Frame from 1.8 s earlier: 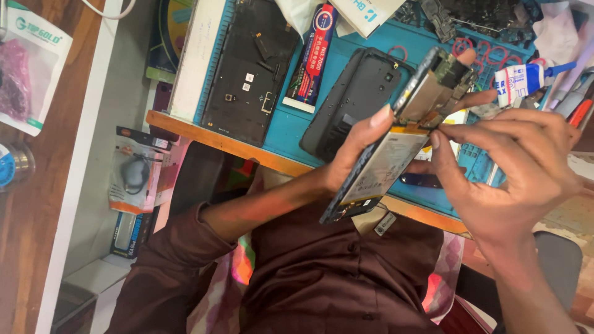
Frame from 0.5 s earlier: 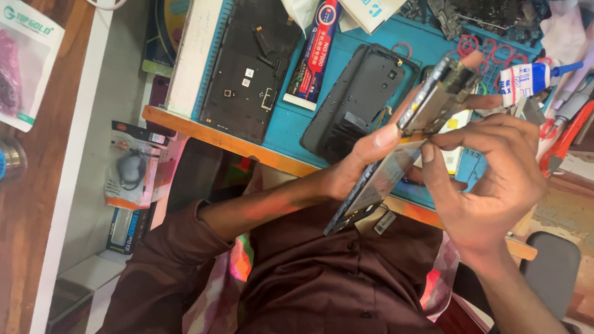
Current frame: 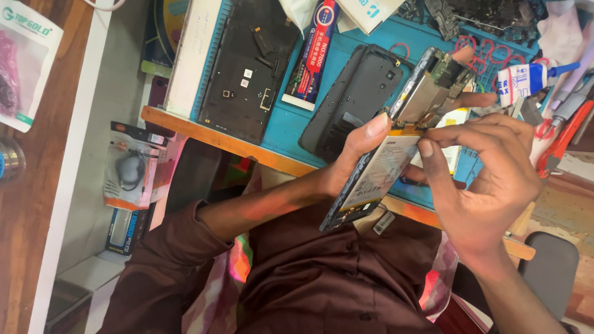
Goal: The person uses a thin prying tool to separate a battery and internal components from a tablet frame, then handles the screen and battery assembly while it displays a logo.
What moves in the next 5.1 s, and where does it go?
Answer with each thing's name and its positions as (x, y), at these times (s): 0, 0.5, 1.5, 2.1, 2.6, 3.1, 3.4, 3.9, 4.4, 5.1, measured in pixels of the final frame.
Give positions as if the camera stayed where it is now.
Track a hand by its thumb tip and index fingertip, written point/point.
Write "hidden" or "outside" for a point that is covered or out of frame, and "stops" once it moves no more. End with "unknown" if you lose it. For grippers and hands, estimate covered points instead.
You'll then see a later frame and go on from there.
left hand: (384, 110)/(445, 106) (380, 100)/(449, 85) (381, 87)/(452, 78) (382, 82)/(457, 79) (377, 92)/(446, 102) (383, 94)/(451, 104) (382, 90)/(453, 66) (378, 89)/(450, 100) (380, 88)/(447, 80) (384, 84)/(454, 88)
right hand: (426, 141)/(438, 142) (429, 141)/(439, 133) (433, 144)/(451, 125) (435, 140)/(450, 125) (449, 139)/(450, 127) (451, 142)/(449, 127) (447, 143)/(443, 131) (447, 143)/(439, 131) (441, 140)/(437, 131) (444, 139)/(439, 127)

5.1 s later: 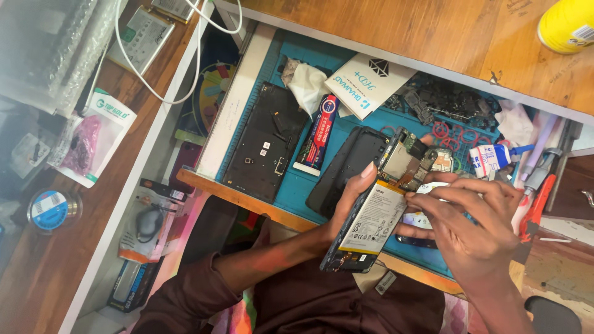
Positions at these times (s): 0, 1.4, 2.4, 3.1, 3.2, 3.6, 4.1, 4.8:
Lenovo tablet with open back: (380, 200) (385, 211) (390, 230) (391, 231) (394, 236) (391, 230) (399, 230) (412, 242)
left hand: (374, 161)/(428, 165) (374, 183)/(420, 155) (392, 203)/(434, 165) (397, 202)/(425, 160) (408, 206)/(434, 160) (399, 198)/(427, 167) (400, 221)/(424, 155) (412, 257)/(432, 177)
right hand: (425, 205)/(419, 195) (416, 201)/(431, 197) (415, 207)/(430, 207) (404, 214)/(429, 209) (398, 218)/(430, 211) (409, 210)/(430, 211) (423, 209)/(430, 200) (423, 231)/(433, 206)

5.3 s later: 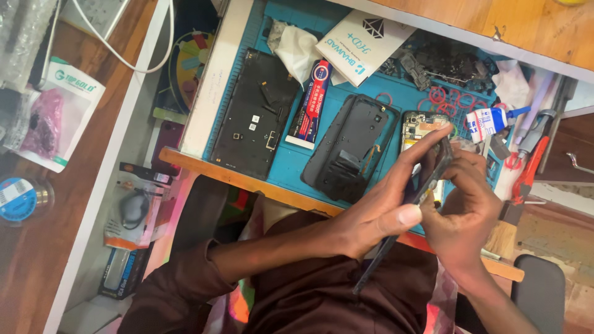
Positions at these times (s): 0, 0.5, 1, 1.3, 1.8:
Lenovo tablet with open back: (408, 211) (411, 207) (405, 206) (405, 182) (420, 156)
left hand: (412, 208)/(433, 135) (418, 215)/(432, 134) (411, 204)/(429, 128) (424, 175)/(391, 94) (383, 123)/(378, 71)
right hand: (420, 190)/(432, 174) (423, 192)/(429, 168) (420, 182)/(424, 165) (463, 182)/(439, 158) (442, 170)/(433, 143)

